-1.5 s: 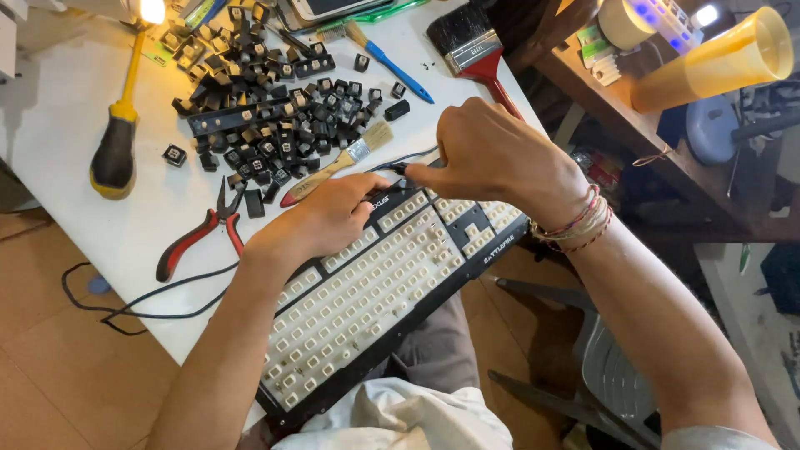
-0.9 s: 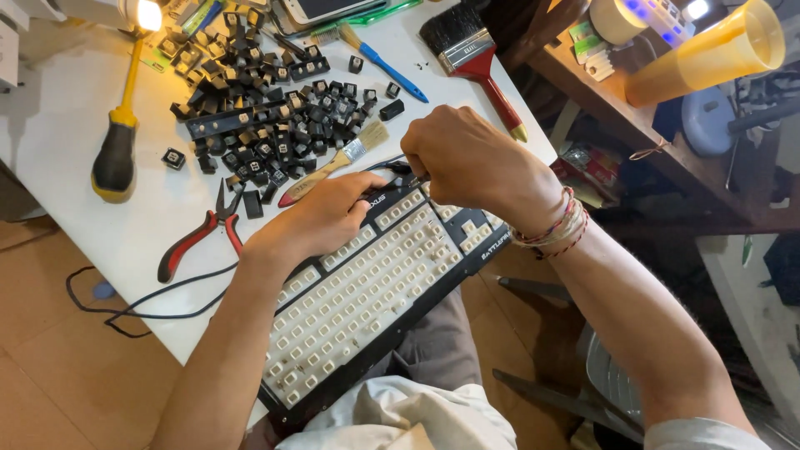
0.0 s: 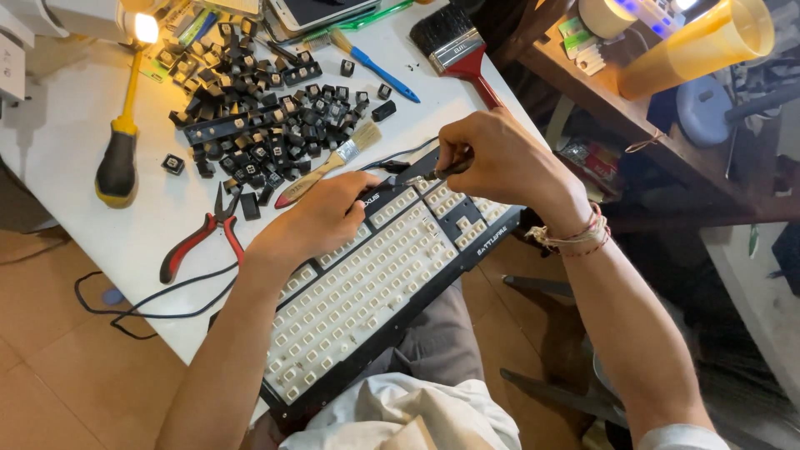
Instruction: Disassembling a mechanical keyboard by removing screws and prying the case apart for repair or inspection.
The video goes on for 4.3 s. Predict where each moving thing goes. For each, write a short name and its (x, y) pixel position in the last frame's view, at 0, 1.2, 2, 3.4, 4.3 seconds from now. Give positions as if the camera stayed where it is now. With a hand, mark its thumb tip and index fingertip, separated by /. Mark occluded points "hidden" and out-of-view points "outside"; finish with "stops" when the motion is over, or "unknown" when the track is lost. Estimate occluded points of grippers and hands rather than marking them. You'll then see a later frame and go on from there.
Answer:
black precision screwdriver with metal shaft: (450, 169) (468, 103) (448, 190) (374, 226) (370, 226)
left hand: (358, 198)/(378, 184) (412, 72)/(410, 79) (367, 200)/(383, 184) (316, 232)/(345, 215) (315, 230)/(342, 214)
right hand: (451, 176)/(457, 175) (462, 112)/(471, 99) (451, 202)/(444, 192) (364, 236)/(367, 226) (361, 237)/(365, 231)

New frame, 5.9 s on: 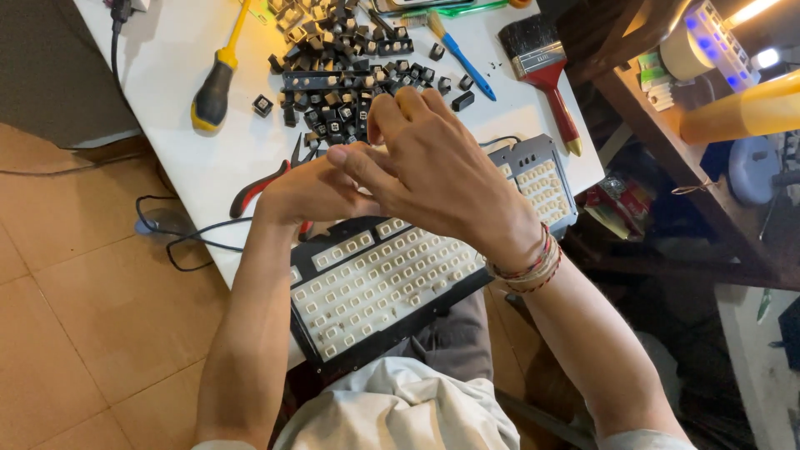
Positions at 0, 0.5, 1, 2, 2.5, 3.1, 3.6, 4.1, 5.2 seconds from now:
black precision screwdriver with metal shaft: hidden hidden hidden (476, 202) (518, 189) (542, 114) (538, 131) (427, 225) (391, 236)
left hand: (380, 167)/(355, 177) (386, 188)/(373, 192) (418, 206)/(418, 204) (390, 205)/(406, 184) (451, 177)/(459, 164) (480, 74)/(484, 81) (455, 91)/(461, 90) (346, 187)/(365, 170) (333, 199)/(353, 175)
right hand: (338, 156)/(381, 154) (353, 173)/(379, 134) (380, 167)/(397, 135) (470, 213)/(472, 201) (516, 201)/(520, 185) (535, 125)/(546, 115) (530, 142)/(537, 129) (432, 233)/(421, 222) (395, 246)/(387, 236)

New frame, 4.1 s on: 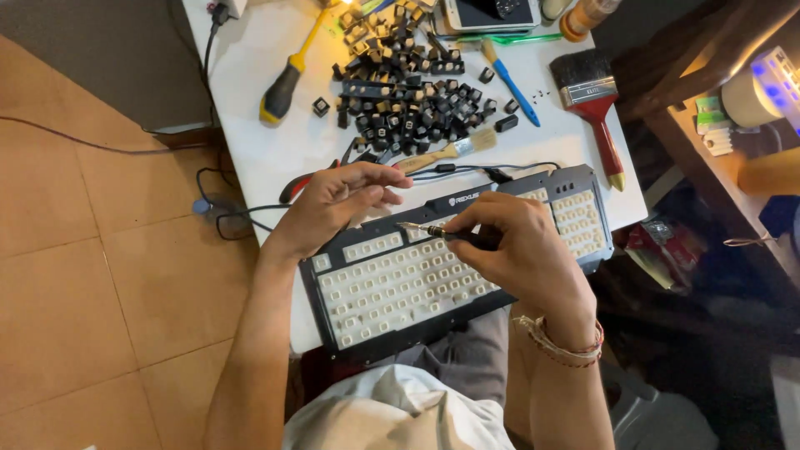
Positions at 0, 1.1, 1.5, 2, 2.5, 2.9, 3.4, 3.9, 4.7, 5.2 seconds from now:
black precision screwdriver with metal shaft: (452, 235) (417, 241) (405, 234) (332, 251) hidden hidden hidden (366, 259) (434, 245) (464, 251)
left hand: (382, 189)/(402, 177) (369, 199)/(390, 180) (368, 199)/(391, 181) (383, 247)/(383, 234) (389, 233)/(378, 237) (398, 230)/(391, 225) (377, 232)/(383, 233) (398, 234)/(392, 213) (365, 240)/(377, 219) (404, 238)/(410, 221)
right hand: (457, 243)/(447, 231) (420, 250)/(413, 240) (406, 237)/(406, 242) (293, 211)/(326, 124) (311, 231)/(336, 107) (327, 222)/(351, 107) (338, 227)/(353, 111) (341, 229)/(354, 119) (431, 255)/(428, 241) (463, 262)/(457, 244)

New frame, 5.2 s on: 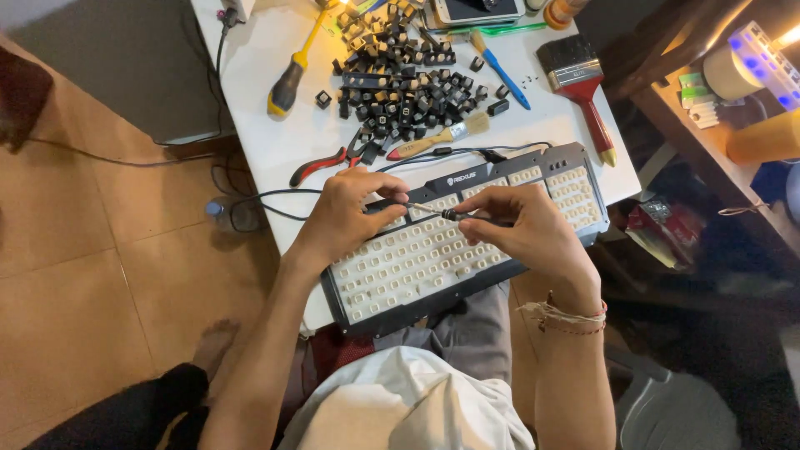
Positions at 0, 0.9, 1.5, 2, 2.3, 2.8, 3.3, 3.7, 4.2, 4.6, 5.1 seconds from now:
black precision screwdriver with metal shaft: (460, 217) (565, 139) (574, 134) (477, 205) (502, 198) (563, 145) (582, 120) (575, 122) (564, 153) (577, 127) (580, 127)
left hand: (404, 212)/(408, 196) (515, 108)/(522, 95) (521, 91)/(532, 81) (353, 171)/(361, 165) (443, 178)/(449, 172) (524, 121)/(526, 104) (533, 104)/(533, 76) (531, 104)/(534, 81) (526, 136)/(518, 129) (537, 104)/(540, 74) (539, 99)/(537, 77)
right hand: (459, 227)/(452, 212) (569, 148)/(567, 139) (575, 140)/(574, 129) (478, 213)/(474, 194) (512, 205)/(504, 185) (573, 161)/(553, 153) (585, 134)/(575, 124) (579, 137)/(570, 127) (571, 173)/(559, 164) (576, 140)/(569, 129) (579, 139)/(572, 129)

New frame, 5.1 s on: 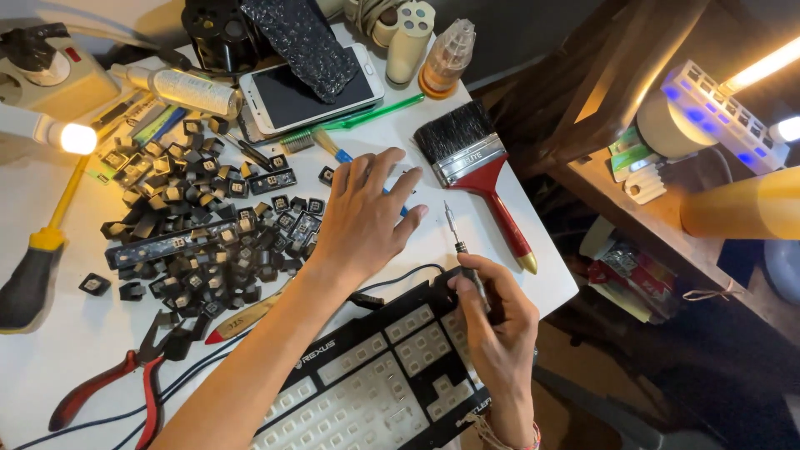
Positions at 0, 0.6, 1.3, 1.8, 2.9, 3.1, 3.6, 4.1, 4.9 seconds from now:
black precision screwdriver with metal shaft: (465, 259) (465, 259) (400, 387) outside outside outside outside outside outside
left hand: (420, 206)/(414, 175) (415, 209)/(412, 163) (341, 345)/(341, 324) outside outside outside outside outside outside
right hand: (465, 279)/(456, 261) (462, 280)/(456, 261) (409, 406)/(399, 378) outside outside outside outside outside outside

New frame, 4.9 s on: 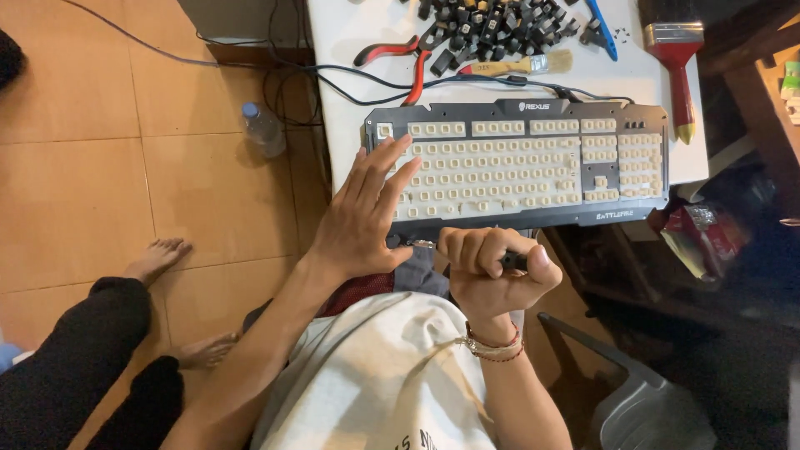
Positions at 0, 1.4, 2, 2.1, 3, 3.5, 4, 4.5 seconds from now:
black precision screwdriver with metal shaft: (469, 252) (439, 253) (439, 255) (435, 255) (444, 255) (437, 261) (449, 264) (453, 267)
right hand: (539, 254)/(497, 278) (435, 254)/(479, 283) (425, 259)/(465, 275) (442, 258)/(474, 287) (440, 243)/(490, 281) (423, 265)/(457, 268) (458, 274)/(453, 264) (460, 278)/(457, 268)

